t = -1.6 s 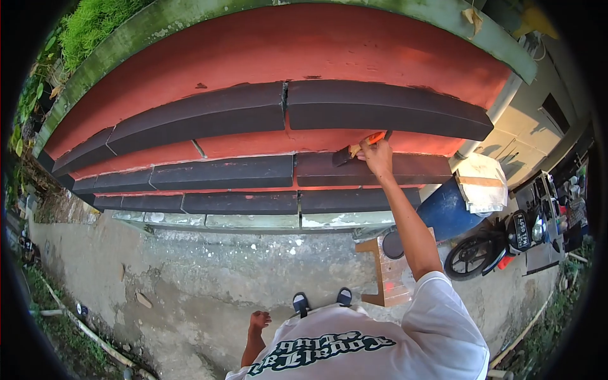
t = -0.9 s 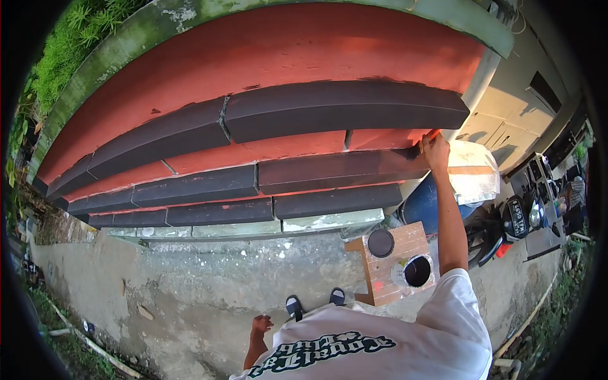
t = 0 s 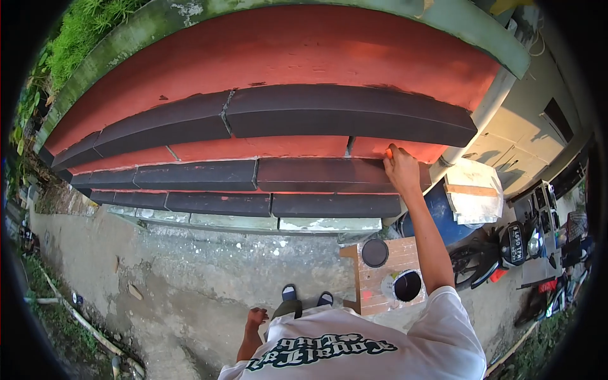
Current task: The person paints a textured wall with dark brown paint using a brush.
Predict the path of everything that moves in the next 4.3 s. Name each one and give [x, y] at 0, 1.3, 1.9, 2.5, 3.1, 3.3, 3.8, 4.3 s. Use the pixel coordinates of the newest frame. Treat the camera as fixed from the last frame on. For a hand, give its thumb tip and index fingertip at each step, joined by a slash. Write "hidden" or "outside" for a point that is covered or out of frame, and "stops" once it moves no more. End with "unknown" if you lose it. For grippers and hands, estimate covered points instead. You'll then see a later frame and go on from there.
paintbrush with orange handle: [389, 158] [279, 152] [315, 156] [384, 163] [451, 212] [431, 260] [424, 296] [420, 294]
left hand: [266, 310]/[267, 311] [251, 299]/[252, 302] [268, 290]/[268, 292] [270, 292]/[270, 294] [264, 295]/[264, 298] [264, 299]/[263, 301] [274, 307]/[273, 309] [300, 346]/[299, 348]
right hand: [388, 157]/[392, 150] [281, 144]/[285, 148] [316, 147]/[318, 153] [389, 155]/[392, 158] [460, 216]/[459, 215] [442, 266]/[437, 264] [435, 300]/[431, 299] [423, 291]/[425, 290]

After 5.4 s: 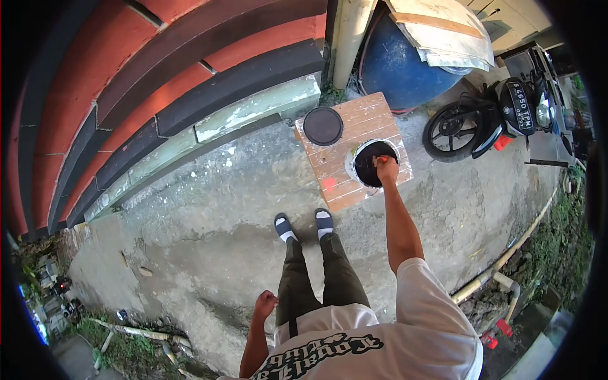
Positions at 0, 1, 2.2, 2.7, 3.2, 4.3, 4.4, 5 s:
paintbrush with orange handle: [377, 161] [394, 172] [67, 209] [62, 161] [64, 155] [55, 173] [56, 168] [54, 168]
left hand: [276, 298]/[273, 299] [260, 303]/[262, 302] [180, 298]/[180, 297] [170, 291]/[173, 290] [148, 273]/[150, 272] [133, 262]/[135, 262] stops
right hand: [378, 156]/[383, 156] [409, 183]/[398, 172] [62, 216]/[69, 200] [59, 158]/[62, 157] [60, 152]/[66, 155] [53, 171]/[56, 175] [54, 165]/[58, 170] [52, 166]/[55, 168]

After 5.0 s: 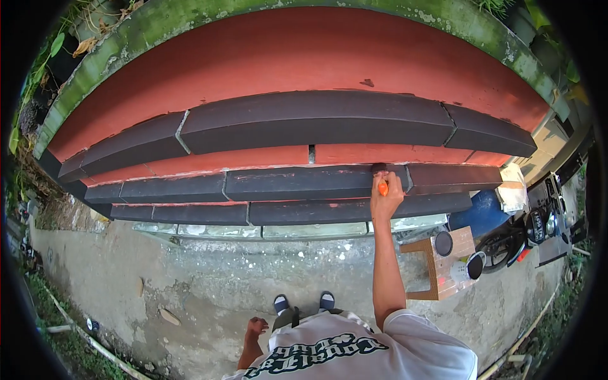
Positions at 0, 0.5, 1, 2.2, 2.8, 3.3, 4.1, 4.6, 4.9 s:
paintbrush with orange handle: [381, 179] [336, 180] [298, 182] [223, 187] [217, 189] [234, 181] [212, 191] [233, 172] [261, 166]
left hand: [264, 320]/[265, 320] [246, 317]/[248, 316] [236, 319]/[236, 319] [224, 322]/[224, 322] [220, 323]/[222, 323] [223, 325]/[225, 325] [218, 327]/[220, 328] [218, 323]/[220, 323] [223, 322]/[225, 323]
right hand: [381, 175]/[385, 180] [337, 175]/[343, 185] [299, 176]/[304, 185] [223, 181]/[229, 188] [216, 185]/[222, 191] [232, 173]/[238, 177] [210, 185]/[217, 192] [230, 167]/[234, 170] [260, 162]/[264, 165]

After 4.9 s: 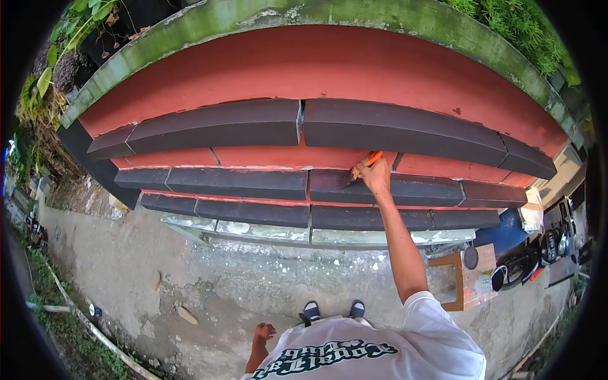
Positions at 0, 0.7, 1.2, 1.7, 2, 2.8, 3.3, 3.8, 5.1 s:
paintbrush with orange handle: [361, 168] [452, 176] [436, 173] [455, 175] [474, 175] [476, 175] [461, 173] [482, 177] [454, 180]
left hand: [271, 325]/[272, 326] [295, 315]/[296, 316] [302, 318]/[303, 319] [313, 316]/[313, 317] [320, 317]/[321, 318] [328, 318]/[328, 318] [333, 319]/[334, 320] [333, 318]/[333, 318] [309, 315]/[309, 315]
right hand: [361, 164]/[363, 167] [450, 175]/[455, 172] [437, 173]/[438, 166] [455, 172]/[456, 176] [473, 173]/[475, 172] [478, 171]/[479, 171] [461, 169]/[464, 167] [482, 177]/[483, 174] [454, 182]/[454, 174]

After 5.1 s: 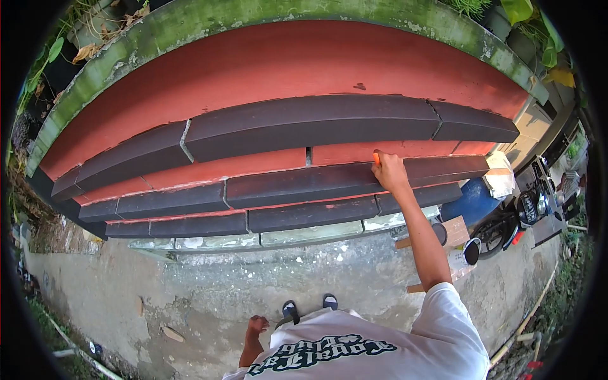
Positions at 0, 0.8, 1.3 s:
paintbrush with orange handle: [377, 163] [365, 166] [357, 159]
left hand: [265, 318]/[266, 319] [259, 322]/[261, 323] [253, 318]/[255, 319]
right hand: [377, 166]/[377, 156] [362, 163]/[368, 163] [355, 159]/[359, 153]

